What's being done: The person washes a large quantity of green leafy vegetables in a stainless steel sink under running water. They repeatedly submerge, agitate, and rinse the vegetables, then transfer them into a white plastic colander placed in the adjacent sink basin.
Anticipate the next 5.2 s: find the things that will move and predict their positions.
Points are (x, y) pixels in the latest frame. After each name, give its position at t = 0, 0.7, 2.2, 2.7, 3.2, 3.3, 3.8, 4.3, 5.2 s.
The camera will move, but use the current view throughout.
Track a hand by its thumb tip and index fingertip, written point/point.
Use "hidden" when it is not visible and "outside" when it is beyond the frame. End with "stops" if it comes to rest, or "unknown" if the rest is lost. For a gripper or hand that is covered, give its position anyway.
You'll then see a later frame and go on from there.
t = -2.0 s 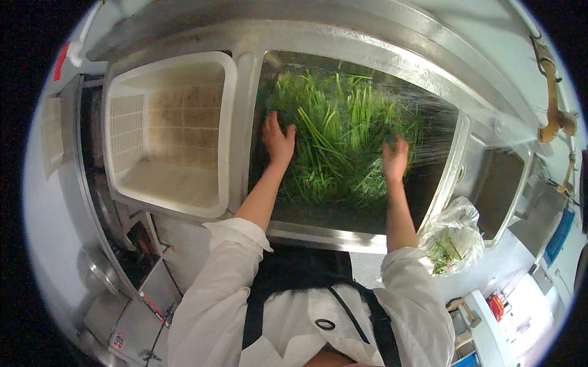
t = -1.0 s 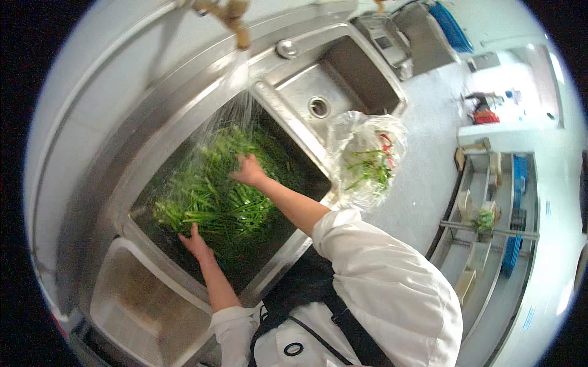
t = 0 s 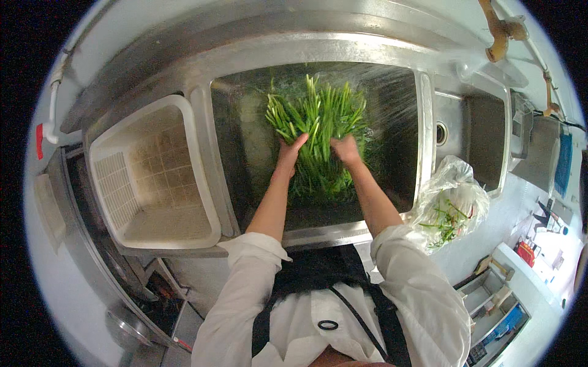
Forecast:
left hand: (305, 134)/(279, 141) (283, 131)/(266, 139) (277, 145)/(263, 132) (317, 154)/(311, 145) (275, 153)/(270, 145) (266, 150)/(258, 143) (283, 150)/(273, 139) (265, 149)/(248, 143) (263, 156)/(258, 152)
right hand: (325, 141)/(341, 136) (349, 125)/(364, 120) (307, 159)/(302, 145) (329, 127)/(328, 116) (337, 147)/(337, 146) (342, 150)/(342, 150) (375, 162)/(374, 161) (469, 211)/(477, 206) (325, 128)/(326, 127)

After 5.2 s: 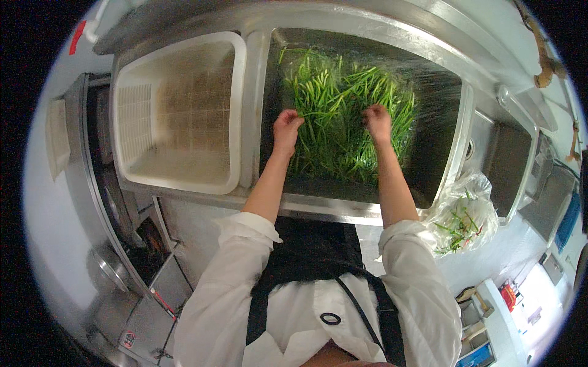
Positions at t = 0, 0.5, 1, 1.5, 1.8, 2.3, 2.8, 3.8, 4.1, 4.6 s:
left hand: (299, 119)/(295, 114) (331, 130)/(331, 124) (346, 147)/(349, 140) (345, 129)/(345, 116) (346, 126)/(344, 119) (328, 108)/(335, 108) (312, 102)/(323, 103) (316, 103)/(322, 104) (323, 110)/(323, 109) (342, 139)/(342, 130)
right hand: (366, 109)/(367, 108) (357, 124)/(361, 115) (342, 123)/(339, 127) (367, 133)/(361, 135) (407, 141)/(400, 143) (460, 201)/(454, 199) (478, 228)/(484, 224) (355, 135)/(353, 134) (360, 130)/(369, 123) (351, 131)/(353, 129)

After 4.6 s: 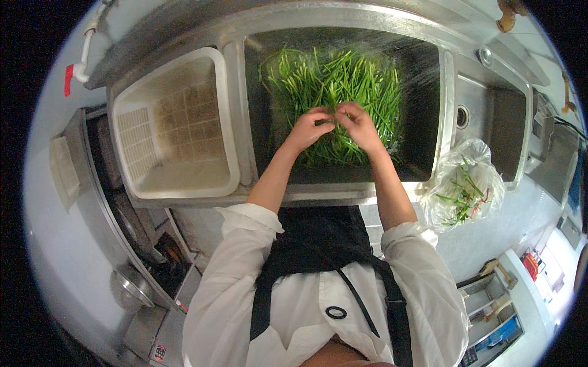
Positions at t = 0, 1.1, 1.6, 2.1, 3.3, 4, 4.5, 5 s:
left hand: (331, 126)/(331, 118) (295, 105)/(275, 97) (301, 123)/(288, 109) (336, 94)/(331, 87) (308, 96)/(299, 89) (343, 101)/(314, 103) (294, 112)/(294, 111) (318, 122)/(305, 94)
right hand: (337, 117)/(339, 114) (488, 187)/(499, 184) (354, 118)/(354, 96) (361, 100)/(365, 93) (483, 195)/(488, 186) (348, 102)/(370, 103) (394, 121)/(391, 116) (359, 114)/(379, 94)

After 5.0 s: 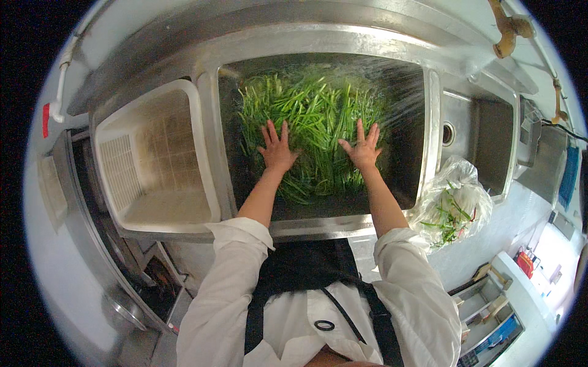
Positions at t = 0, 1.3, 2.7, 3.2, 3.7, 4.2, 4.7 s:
left hand: (298, 150)/(284, 122) (323, 128)/(319, 124) (361, 157)/(360, 138) (340, 148)/(338, 143) (351, 154)/(350, 140) (350, 153)/(352, 154) (316, 130)/(319, 134)
right hand: (339, 140)/(360, 118) (469, 207)/(473, 194) (390, 170)/(388, 170) (362, 138)/(365, 135) (364, 141)/(366, 148) (365, 147)/(362, 143) (365, 144)/(367, 142)

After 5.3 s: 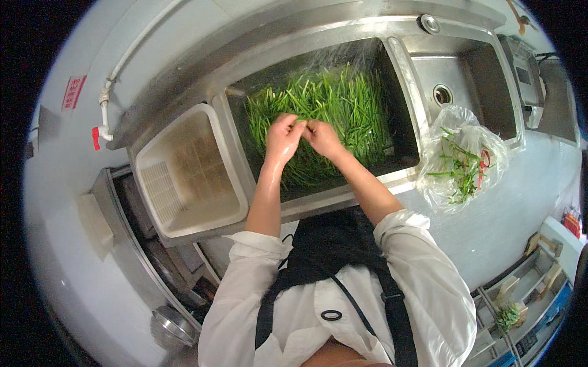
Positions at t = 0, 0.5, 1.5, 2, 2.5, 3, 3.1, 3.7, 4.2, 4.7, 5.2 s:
small handful of green stalks: hidden hidden hidden hidden hidden hidden (366, 116) (355, 133) (287, 103) (289, 102) (281, 121)
left hand: (300, 120)/(296, 117) (298, 130)/(309, 122) (348, 113)/(337, 104) (304, 105)/(311, 109) (297, 125)/(294, 126) (288, 137)/(287, 139) (294, 136)/(293, 137) (332, 117)/(342, 115) (279, 101)/(284, 98) (279, 98)/(283, 93) (271, 117)/(273, 110)
right hand: (299, 130)/(306, 129) (299, 142)/(301, 138) (449, 145)/(435, 147) (456, 153)/(449, 153) (447, 143)/(452, 137) (362, 129)/(363, 124) (374, 125)/(375, 124) (370, 136)/(366, 142) (366, 143)/(366, 151) (339, 119)/(331, 123) (391, 61)/(386, 66)

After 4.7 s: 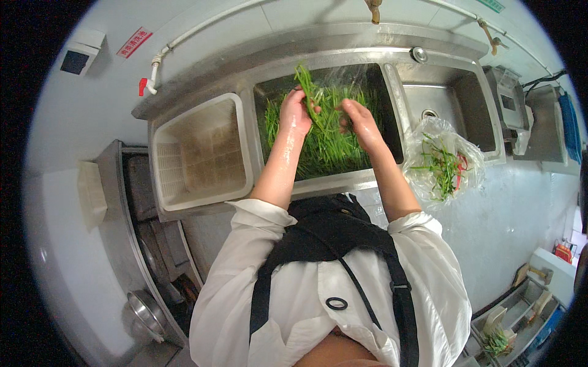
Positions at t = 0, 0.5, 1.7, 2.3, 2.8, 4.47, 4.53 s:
small handful of green stalks: (309, 94) (302, 103) (310, 98) (315, 102) (356, 87) (368, 93) (368, 92)
left hand: (302, 90)/(305, 87) (295, 98)/(297, 95) (307, 108)/(302, 106) (310, 115)/(303, 96) (316, 119)/(310, 91) (314, 127)/(317, 129) (305, 128)/(307, 129)
right hand: (342, 105)/(336, 110) (381, 71)/(378, 75) (355, 88)/(353, 89) (353, 83)/(353, 86) (349, 90)/(348, 91) (376, 84)/(366, 83) (378, 83)/(367, 82)

